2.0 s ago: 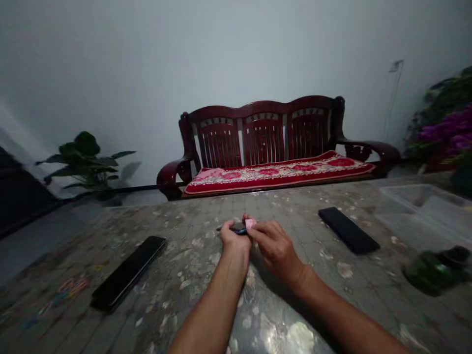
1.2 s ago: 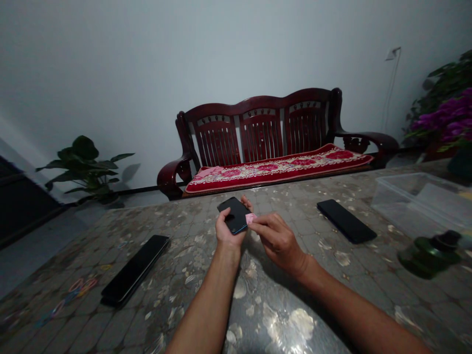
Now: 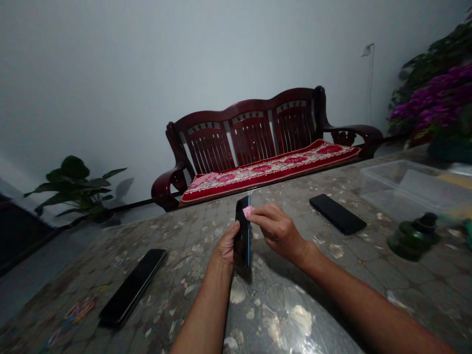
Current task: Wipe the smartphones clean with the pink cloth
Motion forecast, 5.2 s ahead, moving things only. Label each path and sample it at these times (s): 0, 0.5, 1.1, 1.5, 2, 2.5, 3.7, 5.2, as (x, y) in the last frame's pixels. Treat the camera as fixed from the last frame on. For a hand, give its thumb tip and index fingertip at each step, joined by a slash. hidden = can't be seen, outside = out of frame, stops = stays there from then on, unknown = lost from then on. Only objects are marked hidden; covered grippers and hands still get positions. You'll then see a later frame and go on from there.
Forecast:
black smartphone with blue edges: (243, 232) (241, 235) (250, 225) (255, 211) (246, 213) (234, 206) (252, 236) (248, 238)
small pink cloth: (248, 211) (243, 220) (262, 196) (266, 191) (249, 212) (248, 218) (259, 231) (249, 213)
left hand: (244, 219)/(244, 223) (242, 222)/(240, 225) (253, 225)/(252, 220) (255, 221)/(251, 212) (240, 222)/(241, 208) (238, 215)/(238, 212) (244, 220)/(243, 216) (248, 264)/(250, 250)
right hand: (261, 223)/(244, 218) (255, 232)/(239, 225) (273, 203)/(259, 202) (275, 198)/(263, 197) (265, 220)/(247, 218) (261, 223)/(249, 226) (261, 232)/(252, 232) (253, 215)/(246, 216)

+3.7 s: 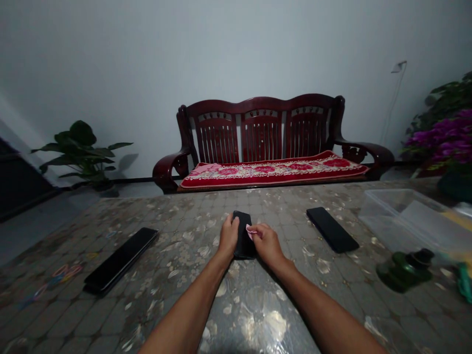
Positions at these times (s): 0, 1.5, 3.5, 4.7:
small pink cloth: (251, 231) (245, 211) (234, 221) (240, 229)
left hand: (239, 218)/(239, 213) (234, 261)/(239, 248) (233, 256)/(235, 259) (232, 257)/(233, 260)
right hand: (253, 233)/(245, 231) (248, 214)/(242, 214) (243, 222)/(233, 223) (249, 231)/(240, 235)

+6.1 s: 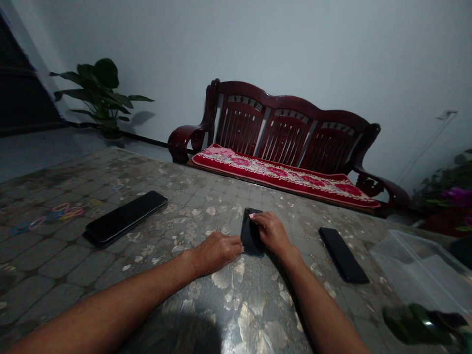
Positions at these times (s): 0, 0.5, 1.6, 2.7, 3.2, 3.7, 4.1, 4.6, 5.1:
small pink cloth: (252, 216) (256, 212) (255, 210) (243, 212) (242, 215) (239, 227) (244, 217) (252, 209) (262, 213)
left hand: (239, 252)/(240, 255) (238, 253)/(240, 255) (235, 255)/(238, 256) (234, 255)/(241, 255) (233, 255)/(240, 255) (233, 254)/(238, 255) (233, 255)/(240, 255) (241, 237)/(246, 215) (245, 241)/(255, 214)
right hand: (262, 224)/(250, 222) (263, 217)/(254, 214) (260, 212)/(252, 211) (252, 214)/(241, 213) (252, 217)/(240, 216) (252, 230)/(239, 231) (254, 222)/(242, 221) (262, 213)/(252, 210) (267, 216)/(260, 214)

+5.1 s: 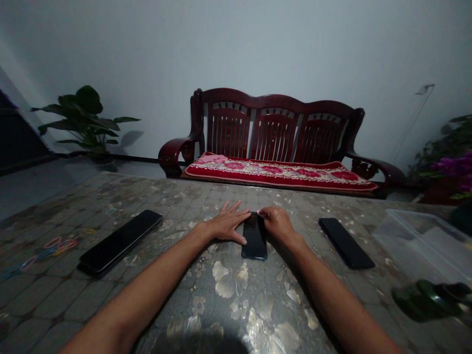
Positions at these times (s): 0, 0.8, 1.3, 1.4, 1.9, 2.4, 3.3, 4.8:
small pink cloth: (260, 213) (260, 229) (261, 232) (261, 238) (260, 238) (262, 247) (249, 256) (248, 242)
left hand: (247, 245)/(253, 216) (247, 234)/(249, 218) (244, 224)/(250, 218) (245, 223)/(250, 219) (245, 223)/(250, 218) (245, 224)/(250, 218) (246, 227)/(250, 218) (244, 223)/(251, 218)
right hand: (265, 216)/(258, 215) (269, 232)/(259, 233) (266, 234)/(261, 239) (266, 239)/(263, 246) (269, 243)/(260, 246) (274, 252)/(265, 257) (258, 260)/(251, 266) (258, 248)/(246, 248)

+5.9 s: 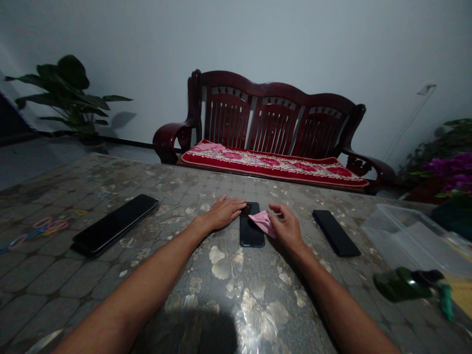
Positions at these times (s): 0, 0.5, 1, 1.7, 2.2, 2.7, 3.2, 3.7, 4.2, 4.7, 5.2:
small pink cloth: (263, 222) (258, 224) (258, 222) (260, 226) (260, 226) (258, 224) (269, 215) (262, 210) (255, 222) stops
right hand: (271, 213)/(268, 208) (258, 235)/(258, 224) (264, 232)/(258, 229) (272, 236)/(262, 234) (267, 229)/(261, 227) (269, 226)/(262, 225) (270, 218)/(269, 222) (265, 210)/(261, 209) (262, 226)/(251, 227) (263, 219)/(254, 217) (266, 223)/(252, 220)

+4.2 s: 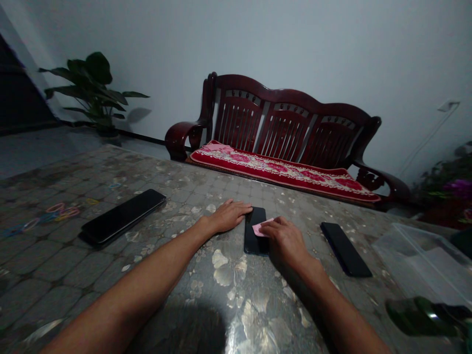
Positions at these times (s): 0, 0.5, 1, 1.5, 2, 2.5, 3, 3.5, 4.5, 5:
small pink cloth: (261, 228) (261, 223) (260, 225) (258, 223) (258, 221) (256, 216) (258, 212) (254, 223) (259, 226) (264, 228)
right hand: (268, 233)/(257, 233) (269, 226)/(259, 223) (272, 230)/(257, 226) (268, 231)/(253, 230) (264, 230)/(253, 227) (266, 221)/(255, 217) (267, 216)/(258, 216) (261, 228)/(251, 227) (267, 235)/(254, 233) (274, 238)/(260, 233)

